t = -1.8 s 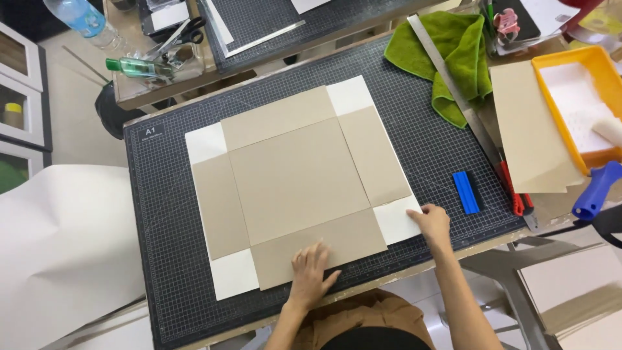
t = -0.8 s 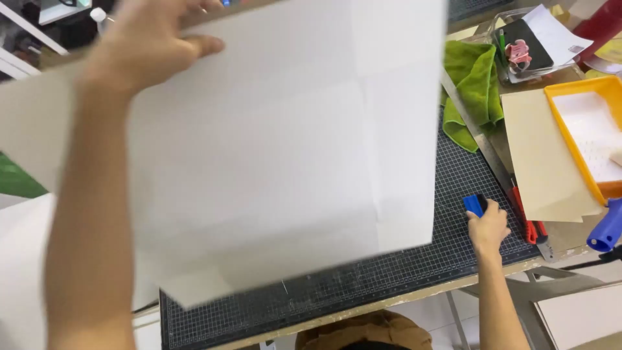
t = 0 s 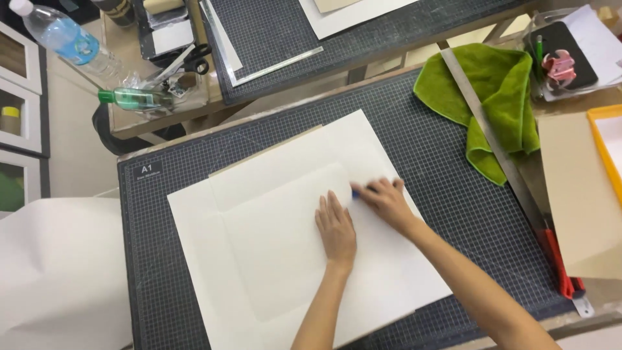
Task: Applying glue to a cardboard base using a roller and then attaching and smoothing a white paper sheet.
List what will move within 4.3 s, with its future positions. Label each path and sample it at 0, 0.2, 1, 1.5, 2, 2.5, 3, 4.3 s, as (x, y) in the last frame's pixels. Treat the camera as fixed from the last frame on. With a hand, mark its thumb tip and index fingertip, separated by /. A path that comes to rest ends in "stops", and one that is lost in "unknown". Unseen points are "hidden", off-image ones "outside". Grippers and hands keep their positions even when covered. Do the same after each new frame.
blue plastic squeegee: (358, 192) (347, 156) (387, 250) (377, 184) (390, 189) (338, 161) (378, 133) (399, 157)
left hand: (344, 211)/(332, 193) (345, 212)/(331, 193) (349, 213)/(336, 195) (369, 223)/(363, 202) (378, 228)/(376, 210) (372, 230)/(371, 212) (373, 227)/(374, 210) (376, 226)/(374, 211)
right hand: (363, 196)/(353, 188) (353, 167)/(344, 155) (394, 247)/(381, 246) (384, 196)/(373, 190) (397, 192)/(384, 188) (344, 168)/(339, 151) (375, 139)/(383, 121) (398, 160)/(401, 143)

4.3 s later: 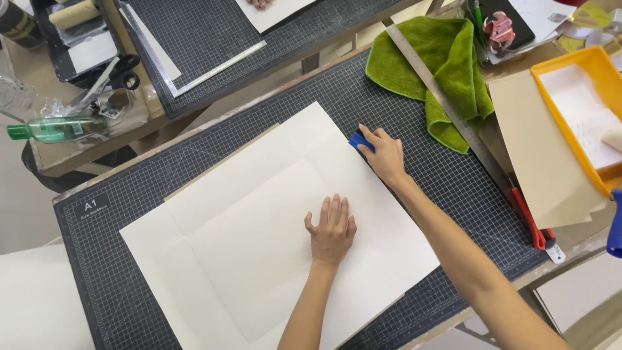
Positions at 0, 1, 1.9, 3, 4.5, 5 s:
blue plastic squeegee: (361, 142) (357, 168) (309, 144) (414, 231) (396, 246) (383, 246)
left hand: (351, 217)/(346, 202) (350, 219)/(346, 202) (354, 218)/(347, 201) (353, 218)/(346, 201) (375, 272)/(364, 234) (356, 292)/(328, 244)
right hand: (361, 145)/(361, 127) (363, 171)/(351, 159) (316, 145)/(302, 137) (417, 245)/(403, 238) (403, 256)/(384, 251) (374, 253)/(384, 233)

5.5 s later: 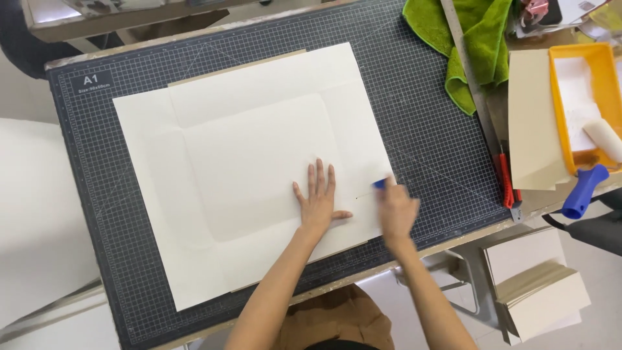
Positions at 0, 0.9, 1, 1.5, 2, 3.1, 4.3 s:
blue plastic squeegee: (382, 185) (324, 88) (327, 95) (336, 120) (330, 96) (312, 96) (358, 79)
left hand: (352, 217)/(333, 168) (345, 207)/(335, 177) (345, 207)/(335, 177) (343, 207)/(338, 182) (347, 210)/(344, 188) (337, 200)/(335, 187) (322, 198)/(323, 181)
right hand: (373, 193)/(383, 178) (335, 91)/(322, 77) (335, 102)/(325, 85) (345, 120)/(331, 103) (341, 100)/(326, 86) (317, 97)/(329, 79) (351, 93)/(364, 71)

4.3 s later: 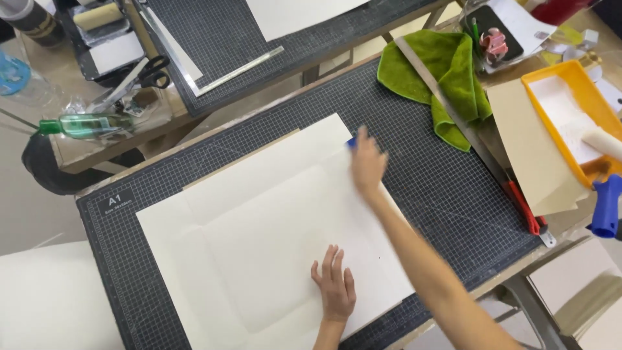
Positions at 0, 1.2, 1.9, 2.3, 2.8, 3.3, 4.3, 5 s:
blue plastic squeegee: (353, 144) (201, 234) (236, 266) (195, 214) (167, 230) (158, 238) (190, 300) (149, 249)
left hand: (345, 270)/(342, 253) outside outside outside/(287, 349) outside/(289, 348) outside/(289, 348) (189, 307)/(180, 298) (156, 255)/(133, 247)
right hand: (350, 157)/(357, 137) (217, 238)/(200, 227) (250, 263)/(233, 256) (207, 223)/(191, 211) (177, 238)/(161, 227) (173, 244)/(151, 236) (228, 291)/(220, 280) (232, 284)/(219, 271)

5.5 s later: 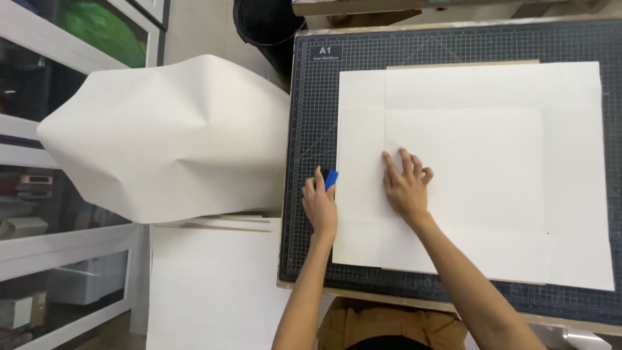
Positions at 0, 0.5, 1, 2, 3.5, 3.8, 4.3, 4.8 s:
blue plastic squeegee: (328, 179) (335, 216) (343, 104) (378, 103) (359, 234) (362, 233) (417, 228) (316, 226)
left hand: (333, 186)/(318, 168) (338, 226)/(329, 204) (340, 113)/(342, 91) (374, 109)/(384, 94) (364, 239)/(373, 229) (366, 240)/(375, 230) (428, 286)/(428, 261) (421, 301)/(428, 267)
right hand: (388, 171)/(385, 154) (390, 173)/(386, 157) (390, 176)/(386, 157) (389, 178)/(385, 158) (388, 176)/(388, 160) (395, 175)/(396, 158) (415, 235)/(408, 216) (321, 226)/(318, 222)

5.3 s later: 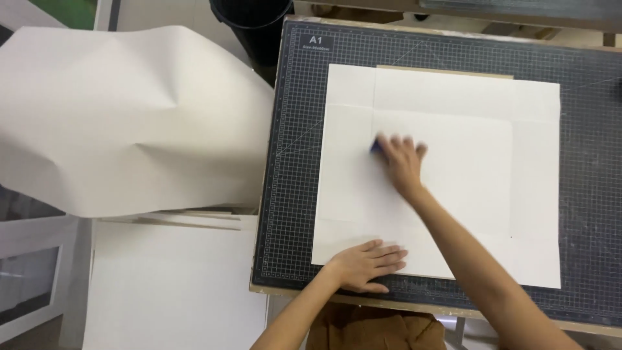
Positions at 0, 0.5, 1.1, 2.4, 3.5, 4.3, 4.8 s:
blue plastic squeegee: (376, 147) (374, 136) (379, 117) (341, 103) (346, 106) (455, 125) (408, 194)
left hand: (386, 289)/(404, 261) (386, 288)/(402, 261) (385, 286)/(402, 260) (387, 286)/(404, 260) (387, 282)/(400, 258) (386, 263)/(397, 256) (377, 280)/(391, 259)
right hand: (380, 154)/(379, 139) (380, 144)/(377, 129) (377, 116)/(381, 101) (347, 117)/(341, 101) (359, 120)/(361, 104) (459, 131)/(471, 121) (414, 202)/(419, 193)

